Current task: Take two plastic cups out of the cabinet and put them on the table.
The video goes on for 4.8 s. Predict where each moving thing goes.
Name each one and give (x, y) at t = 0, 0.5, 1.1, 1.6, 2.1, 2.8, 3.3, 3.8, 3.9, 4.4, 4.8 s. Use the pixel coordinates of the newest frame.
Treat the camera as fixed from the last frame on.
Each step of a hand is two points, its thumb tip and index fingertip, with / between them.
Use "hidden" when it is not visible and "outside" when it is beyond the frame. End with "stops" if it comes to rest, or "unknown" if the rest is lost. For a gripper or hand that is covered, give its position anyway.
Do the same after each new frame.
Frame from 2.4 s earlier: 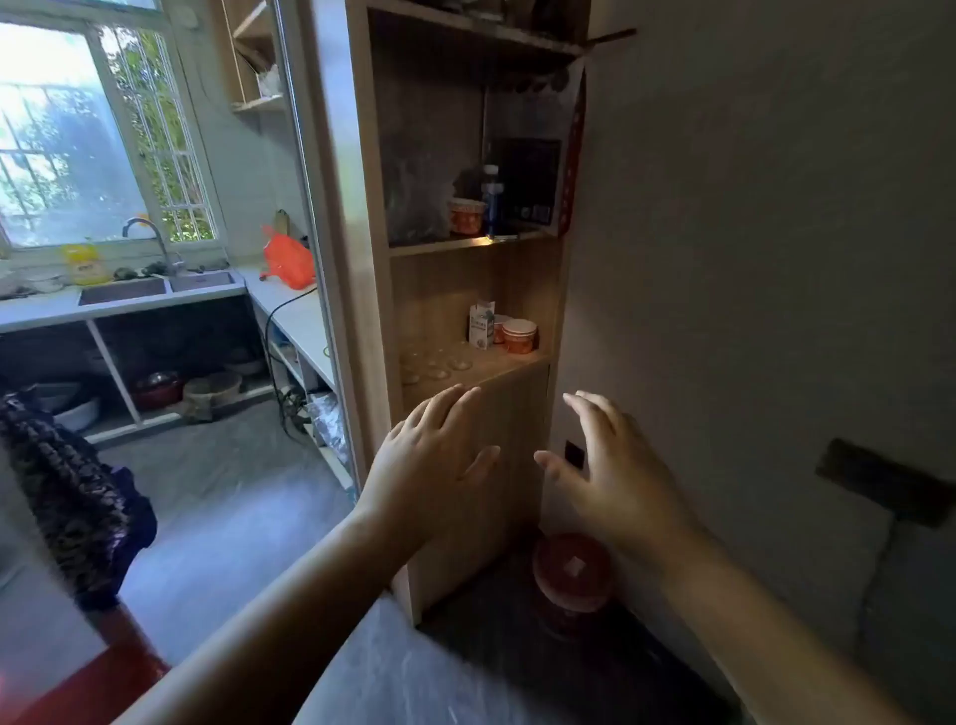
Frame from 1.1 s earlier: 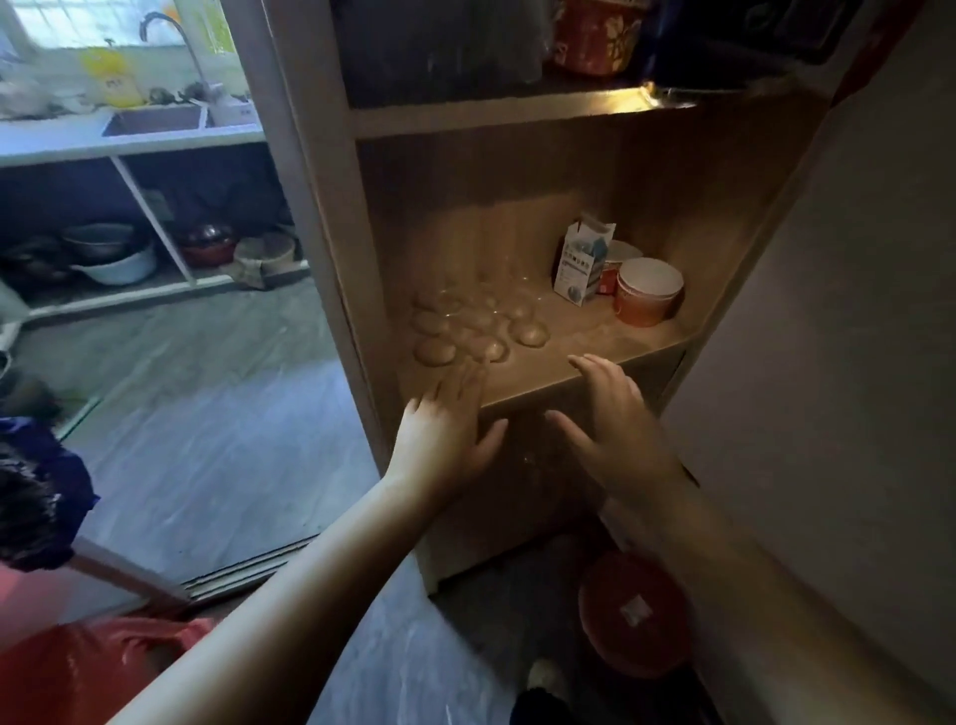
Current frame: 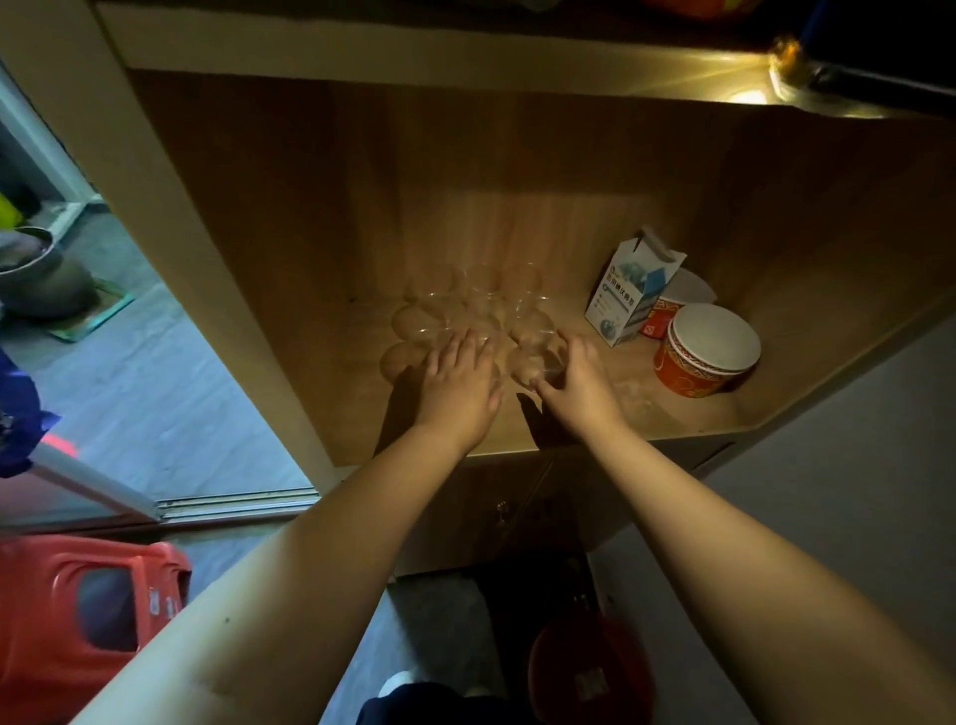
clear plastic cup: hidden (483, 358) (503, 388) (503, 388) (509, 365) (497, 399) outside hidden hidden hidden hidden
clear plastic cup: (538, 359) (537, 361) (553, 387) (556, 387) (574, 368) (587, 388) (140, 588) hidden hidden hidden hidden
left hand: (501, 379)/(490, 328) (502, 372)/(491, 328) (520, 401)/(518, 354) (527, 408)/(492, 343) (531, 385)/(491, 324) (520, 438)/(472, 354) outside unknown
right hand: (531, 377)/(560, 326) (525, 374)/(553, 323) (540, 397)/(567, 344) (535, 403)/(574, 347) (552, 391)/(590, 330) (560, 430)/(601, 350) outside/(60, 584) unknown

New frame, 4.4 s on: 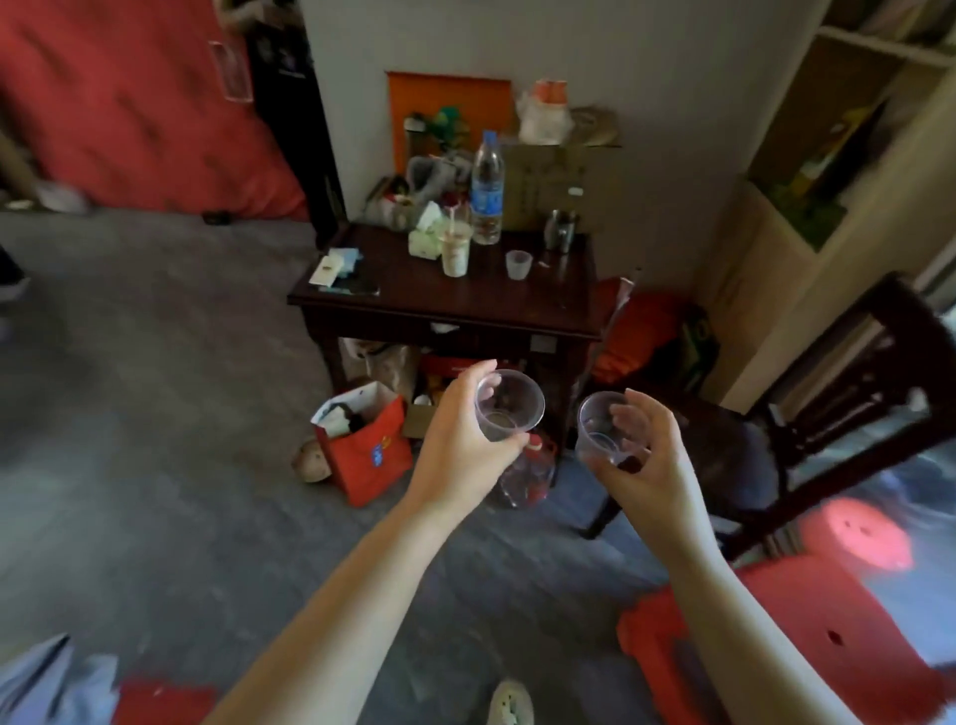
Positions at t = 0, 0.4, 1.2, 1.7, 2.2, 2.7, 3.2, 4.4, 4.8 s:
clear plastic cup: (508, 405) (453, 313) (464, 243) (527, 259) (540, 268) (548, 267) (544, 270) (524, 188) hidden
clear plastic cup: (609, 429) (518, 307) (501, 244) (556, 258) (566, 266) (568, 264) (568, 268) (542, 190) hidden
left hand: (528, 433)/(501, 362) (468, 333)/(443, 286) (474, 265)/(468, 233) (529, 278)/(526, 252) (541, 283)/(536, 259) (547, 281)/(539, 256) (543, 288)/(537, 257) (720, 262)/(773, 246) outside
right hand: (584, 451)/(617, 397) (506, 343)/(527, 295) (495, 278)/(518, 254) (548, 286)/(568, 268) (559, 290)/(576, 274) (561, 286)/(580, 270) (560, 294)/(582, 275) (745, 308)/(822, 309) unknown

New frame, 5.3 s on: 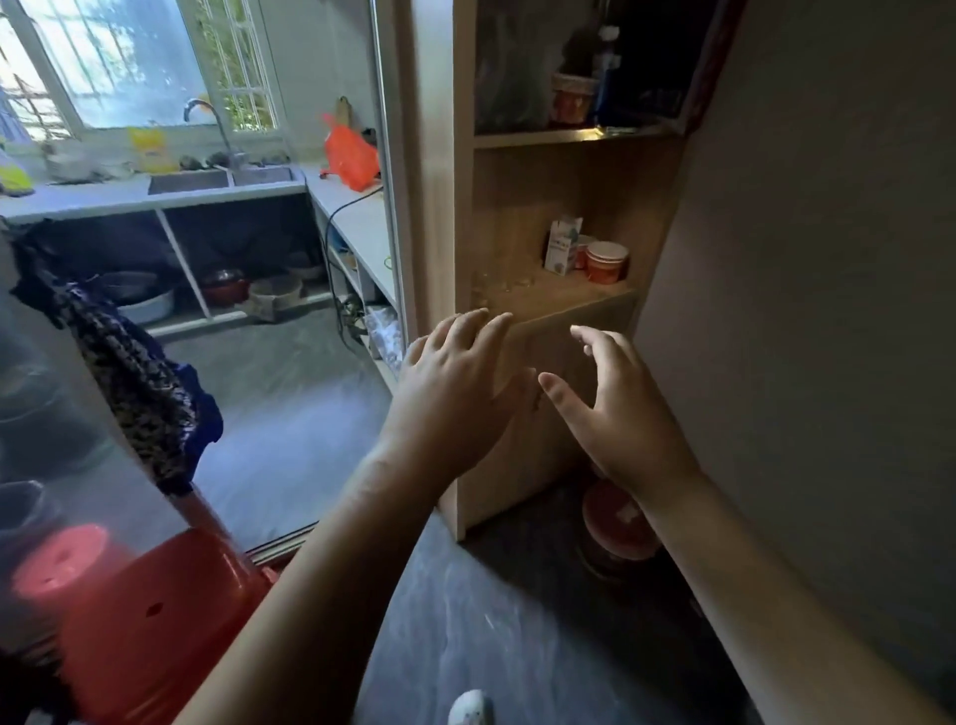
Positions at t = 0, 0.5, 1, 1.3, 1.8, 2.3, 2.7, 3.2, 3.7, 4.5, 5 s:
clear plastic cup: hidden (478, 293) (478, 293) (478, 293) (491, 281) (488, 281) (496, 275) (516, 275) (463, 322) outside outside
clear plastic cup: hidden (526, 274) (526, 274) (526, 274) (529, 269) (527, 269) (542, 270) (552, 264) (493, 291) (50, 695) outside
left hand: (527, 368)/(506, 312) (518, 298)/(502, 266) (526, 290)/(508, 264) (521, 287)/(499, 263) (508, 286)/(483, 263) (504, 283)/(478, 266) (513, 274)/(486, 261) (533, 272)/(505, 254) (491, 318)/(453, 291) outside unknown
right hand: (544, 371)/(570, 322) (543, 292)/(562, 269) (537, 275)/(543, 255) (538, 277)/(539, 257) (532, 272)/(537, 255) (526, 270)/(532, 253) (542, 268)/(547, 248) (556, 267)/(551, 240) (510, 298)/(495, 271) (91, 724)/outside outside

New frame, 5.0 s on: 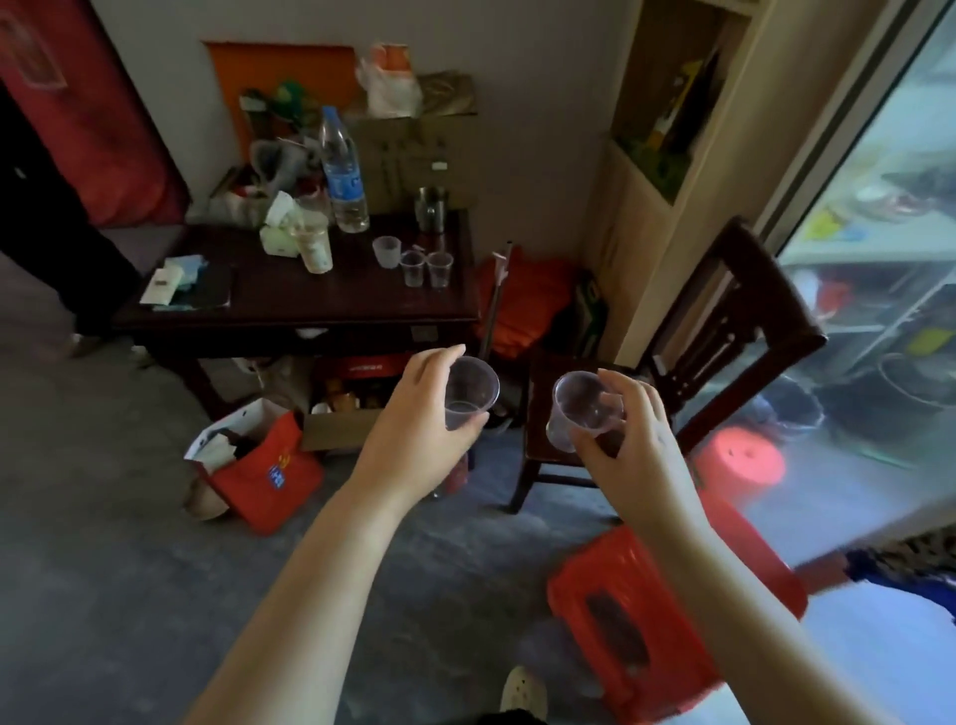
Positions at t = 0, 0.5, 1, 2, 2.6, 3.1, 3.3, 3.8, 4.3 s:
clear plastic cup: (468, 390) (425, 280) (395, 252) (409, 273) (414, 276) (412, 278) (412, 278) (412, 278) hidden
clear plastic cup: (584, 408) (492, 288) (439, 257) (437, 278) (439, 276) (438, 279) (438, 279) (438, 279) hidden
left hand: (486, 410)/(466, 340) (437, 291)/(414, 248) (401, 262)/(390, 230) (411, 283)/(404, 253) (416, 291)/(411, 258) (417, 248)/(404, 223) (435, 201)/(430, 171) (647, 300)/(685, 236) unknown
right hand: (570, 431)/(597, 373) (487, 306)/(501, 264) (434, 268)/(450, 239) (432, 287)/(446, 264) (433, 286)/(447, 262) (436, 249)/(456, 233) (452, 213)/(474, 197) (671, 328)/(759, 315) unknown

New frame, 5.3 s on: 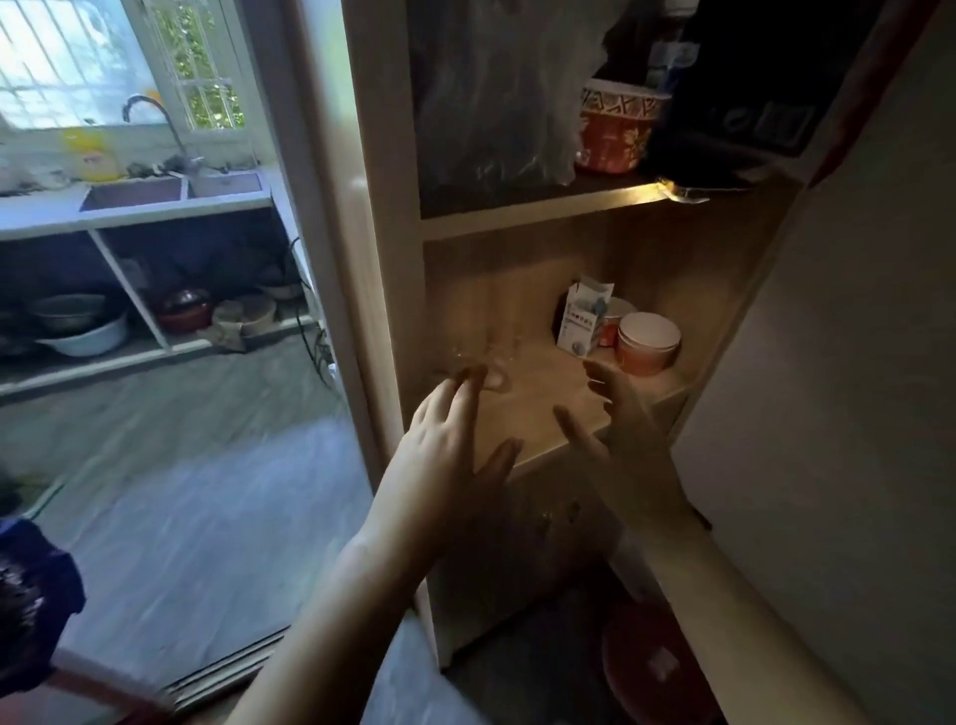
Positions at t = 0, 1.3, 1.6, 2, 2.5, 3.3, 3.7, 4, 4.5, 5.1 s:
clear plastic cup: (459, 366) (469, 367) (470, 366) (476, 369) (501, 347) outside hidden hidden hidden hidden
clear plastic cup: (494, 372) (507, 356) (509, 353) (512, 354) (554, 336) outside hidden hidden hidden hidden
left hand: (518, 437)/(475, 367) (482, 374)/(452, 347) (487, 373)/(447, 347) (488, 377)/(461, 361) (517, 354)/(480, 327) outside unknown
right hand: (551, 400)/(579, 354) (500, 372)/(508, 337) (499, 372)/(510, 331) (505, 374)/(513, 334) (546, 356)/(552, 307) outside/(316, 605) unknown

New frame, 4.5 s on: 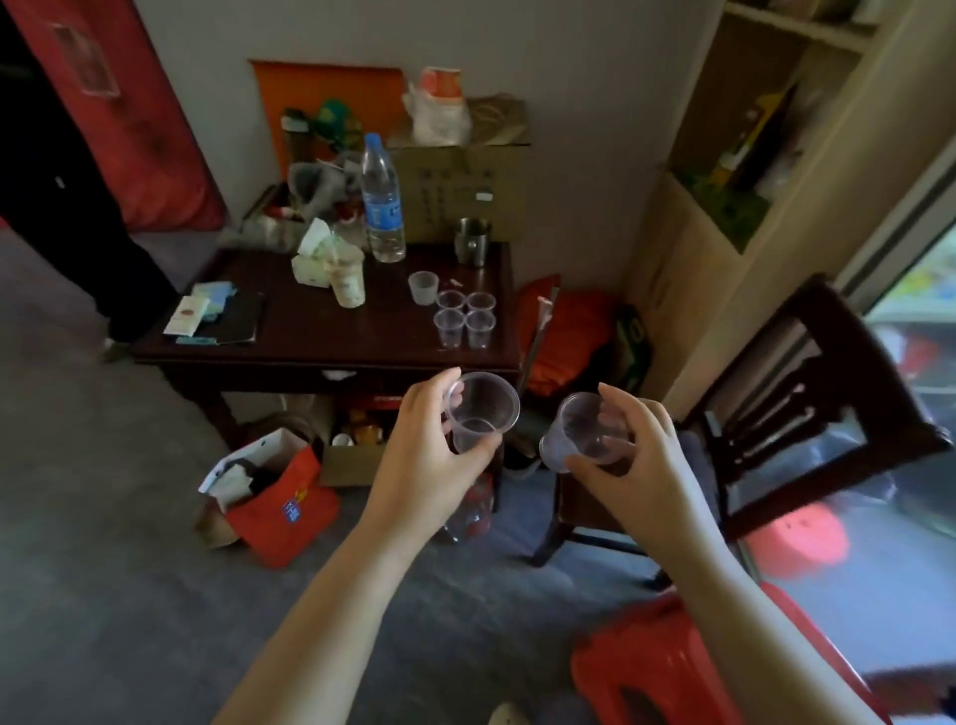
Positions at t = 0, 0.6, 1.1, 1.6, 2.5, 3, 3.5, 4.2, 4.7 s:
clear plastic cup: (481, 411) (382, 300) (374, 261) (384, 278) (391, 295) (393, 291) (388, 288) (354, 204) hidden
clear plastic cup: (586, 432) (439, 291) (409, 255) (410, 270) (415, 285) (413, 286) (410, 280) (376, 207) hidden
left hand: (499, 436)/(463, 365) (398, 317)/(368, 275) (384, 282)/(374, 252) (391, 296)/(382, 270) (395, 313)/(388, 287) (395, 309)/(389, 283) (395, 308)/(382, 276) (495, 183)/(508, 150) unknown
right hand: (562, 458)/(599, 381) (431, 318)/(450, 278) (407, 285)/(428, 254) (409, 298)/(427, 269) (414, 312)/(428, 282) (412, 312)/(427, 285) (411, 306)/(430, 280) (521, 203)/(559, 184) unknown

